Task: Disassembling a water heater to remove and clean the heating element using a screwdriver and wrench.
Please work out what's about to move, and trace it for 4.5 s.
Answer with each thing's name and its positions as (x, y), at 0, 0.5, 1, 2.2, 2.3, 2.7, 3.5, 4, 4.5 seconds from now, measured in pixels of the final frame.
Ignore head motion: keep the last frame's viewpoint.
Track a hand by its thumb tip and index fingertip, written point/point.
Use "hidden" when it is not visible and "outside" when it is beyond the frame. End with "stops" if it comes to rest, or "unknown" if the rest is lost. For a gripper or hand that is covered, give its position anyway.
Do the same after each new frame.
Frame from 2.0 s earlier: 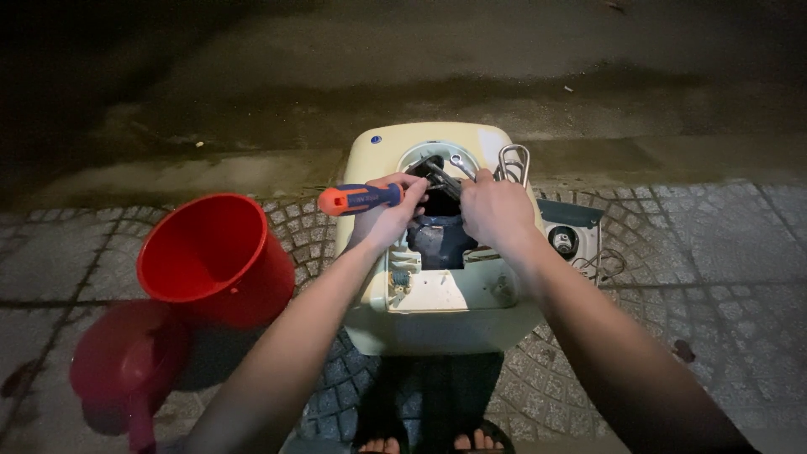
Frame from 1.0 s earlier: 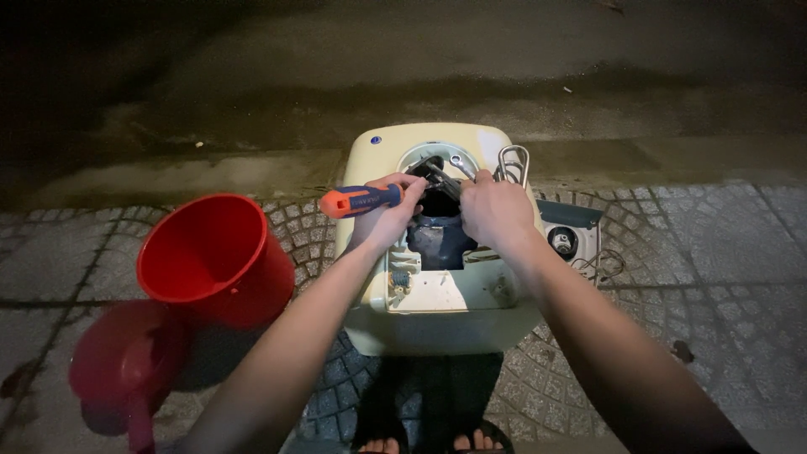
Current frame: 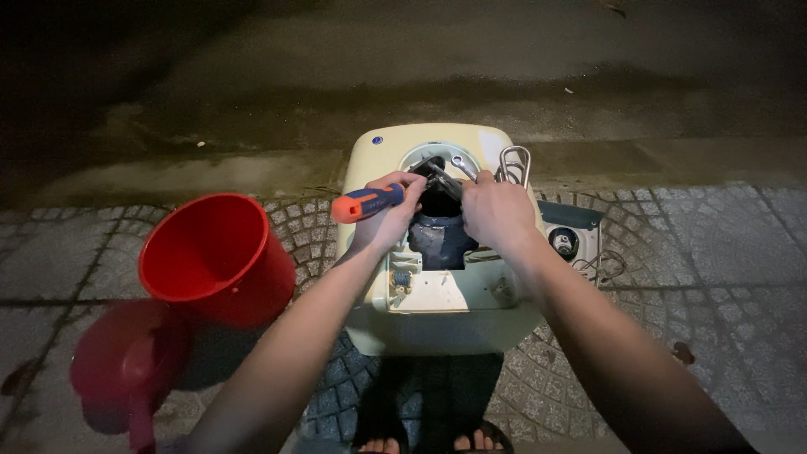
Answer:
orange and blue screwdriver: (387, 198) (382, 196) (387, 198) (366, 191) (372, 192) stops
metal heating element: (455, 189) (455, 189) (455, 189) (481, 206) stops
metal wrench: (469, 172) (469, 171) (469, 173) (577, 155) (569, 155) (558, 160) stops
left hand: (427, 180)/(425, 181) (424, 174)/(423, 178) (424, 179)/(423, 180) (408, 169)/(413, 182) (415, 172)/(416, 182) (422, 177)/(424, 182) stops
right hand: (474, 211)/(477, 199) (475, 212)/(477, 200) (476, 209)/(478, 200) (530, 164)/(530, 158) (515, 166)/(521, 157) (507, 171)/(517, 166) stops

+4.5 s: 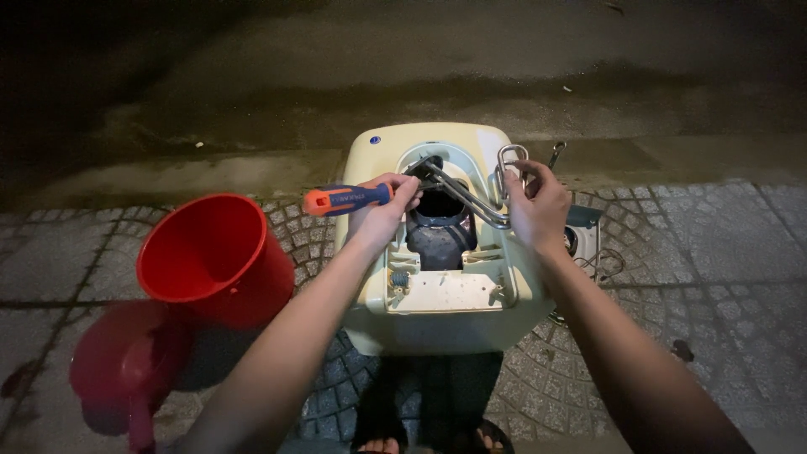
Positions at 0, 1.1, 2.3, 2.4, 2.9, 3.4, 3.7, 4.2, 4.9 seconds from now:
orange and blue screwdriver: (375, 195) (373, 194) (344, 188) (344, 188) (343, 191) (340, 197) (336, 197) (333, 202) (350, 208)
metal heating element: (479, 207) (480, 209) (461, 194) (465, 199) (469, 199) (500, 146) (514, 141) (475, 194) (462, 212)
metal wrench: (554, 159) (553, 161) (500, 147) (475, 163) (478, 165) (524, 114) (538, 111) hidden hidden
left hand: (417, 178)/(419, 185) (419, 183)/(421, 193) (381, 167)/(392, 192) (378, 169)/(387, 200) (387, 186)/(384, 214) (378, 186)/(377, 212) (377, 191)/(373, 212) (362, 174)/(380, 205) (382, 174)/(397, 191)
right hand: (503, 176)/(511, 168) (504, 177)/(512, 168) (461, 196)/(472, 190) (454, 218)/(471, 197) (473, 218)/(483, 201) (490, 188)/(520, 186) (509, 167)/(519, 171) (483, 213)/(490, 214) (461, 229)/(475, 227)

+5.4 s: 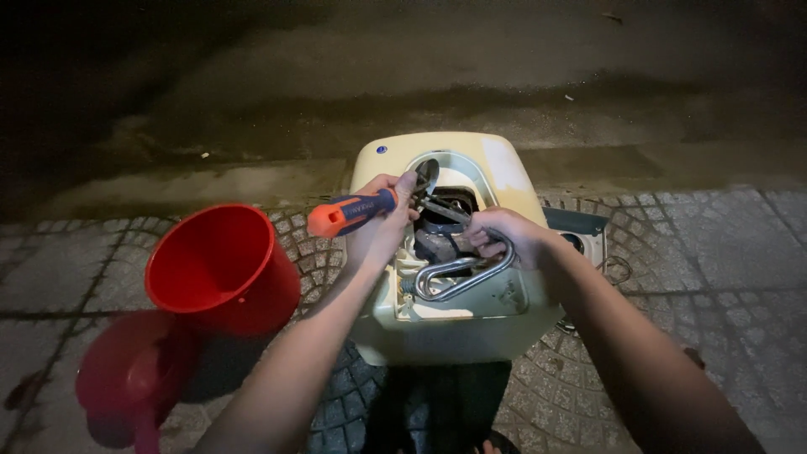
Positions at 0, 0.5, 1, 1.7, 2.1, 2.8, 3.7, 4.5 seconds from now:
orange and blue screwdriver: (372, 206) (396, 213) (404, 219) (401, 202) (412, 197) (416, 192) (413, 158) (415, 161)
left hand: (414, 175)/(411, 191) (442, 191)/(437, 208) (450, 192)/(445, 212) (440, 186)/(439, 195) (457, 181)/(451, 187) (455, 182)/(451, 182) (448, 166)/(440, 171) (450, 163)/(435, 184)
right hand: (466, 238)/(482, 237) (463, 238)/(481, 237) (464, 238)/(482, 237) (465, 232)/(479, 239) (469, 216)/(479, 221) (467, 215)/(475, 221) (465, 224)/(463, 230) (464, 225)/(471, 228)

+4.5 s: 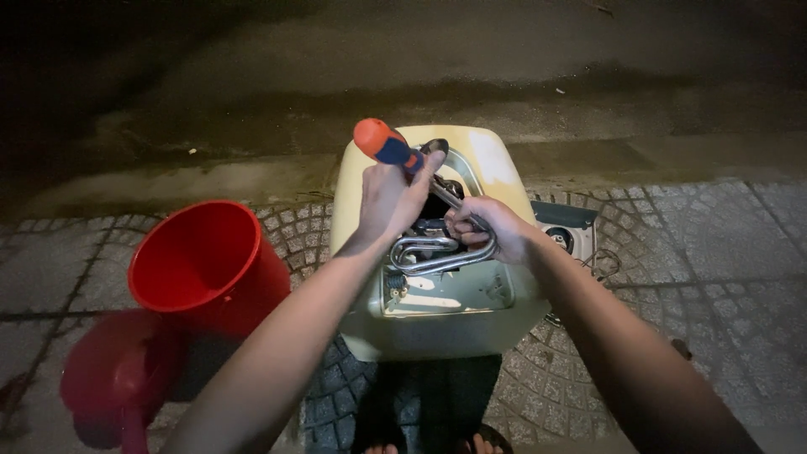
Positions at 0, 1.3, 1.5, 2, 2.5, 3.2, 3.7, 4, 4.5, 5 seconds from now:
orange and blue screwdriver: (402, 154) (394, 150) (394, 144) (399, 149) (398, 156) (382, 153) stops
left hand: (438, 156)/(424, 177) (439, 152)/(431, 176) (435, 146)/(426, 169) (443, 146)/(435, 172) (440, 156)/(432, 183) (427, 149)/(417, 167) (434, 149)/(428, 174) (432, 150)/(422, 173) (429, 124)/(428, 158) (424, 142)/(410, 165)

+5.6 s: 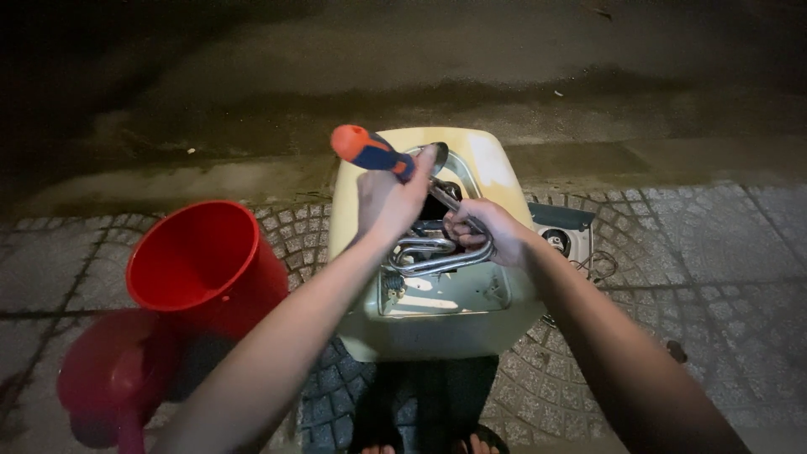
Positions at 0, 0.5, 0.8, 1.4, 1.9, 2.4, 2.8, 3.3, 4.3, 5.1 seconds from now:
orange and blue screwdriver: (392, 160) (391, 163) (373, 151) (372, 151) (388, 156) (394, 147) (414, 145) (300, 118) (179, 74) (325, 179)
metal heating element: (459, 209) (457, 209) (457, 211) (457, 209) (451, 208) (441, 207) (445, 210) stops
left hand: (438, 149)/(424, 177) (432, 151)/(426, 182) (421, 143)/(409, 168) (409, 135)/(408, 166) (429, 139)/(419, 168) (429, 143)/(405, 163) (441, 143)/(416, 172) (334, 98)/(350, 139) (224, 91)/(199, 121) (330, 186)/(324, 168)
right hand: (454, 219)/(457, 223) (452, 221)/(454, 225) (451, 222)/(456, 224) (453, 219)/(460, 221) (449, 221)/(456, 223) (441, 220)/(442, 230) (444, 222)/(448, 236) (452, 224)/(448, 224) (456, 221)/(450, 223) (450, 223)/(452, 233)

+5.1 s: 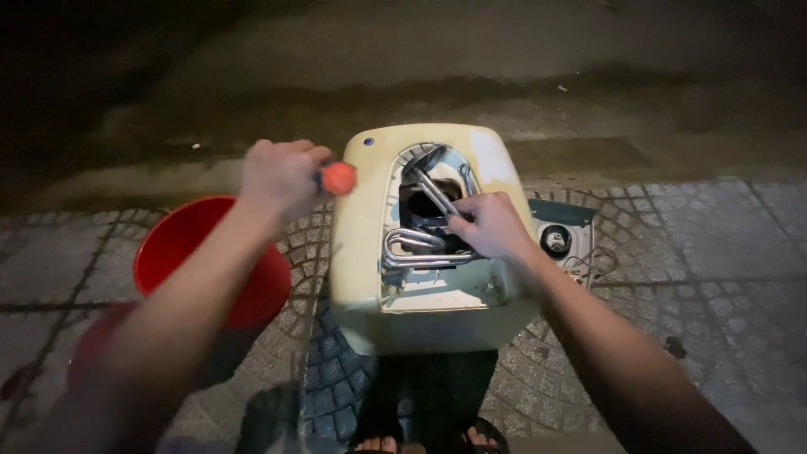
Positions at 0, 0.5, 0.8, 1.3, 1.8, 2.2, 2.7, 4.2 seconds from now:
orange and blue screwdriver: (325, 178) (439, 165) (463, 138) (440, 126) (473, 101) (407, 99) (410, 131) (385, 100)
metal heating element: (449, 211) (470, 205) (483, 207) (474, 170) (471, 171) (463, 182) (458, 194) (449, 183)
metal wrench: (470, 184) (500, 182) (526, 181) (510, 150) (502, 145) (489, 155) (488, 167) (478, 154)
left hand: (330, 185)/(325, 167) (422, 159)/(424, 149) (450, 121)/(445, 117) (436, 101)/(430, 98) (497, 92)/(477, 84) (445, 81)/(430, 108) (449, 126)/(432, 145) (417, 93)/(399, 138)
right hand: (449, 221)/(450, 231) (466, 219)/(468, 207) (471, 215)/(479, 207) (465, 177)/(476, 175) (474, 178)/(473, 172) (464, 192)/(468, 183) (455, 199)/(463, 194) (452, 190)/(457, 188)

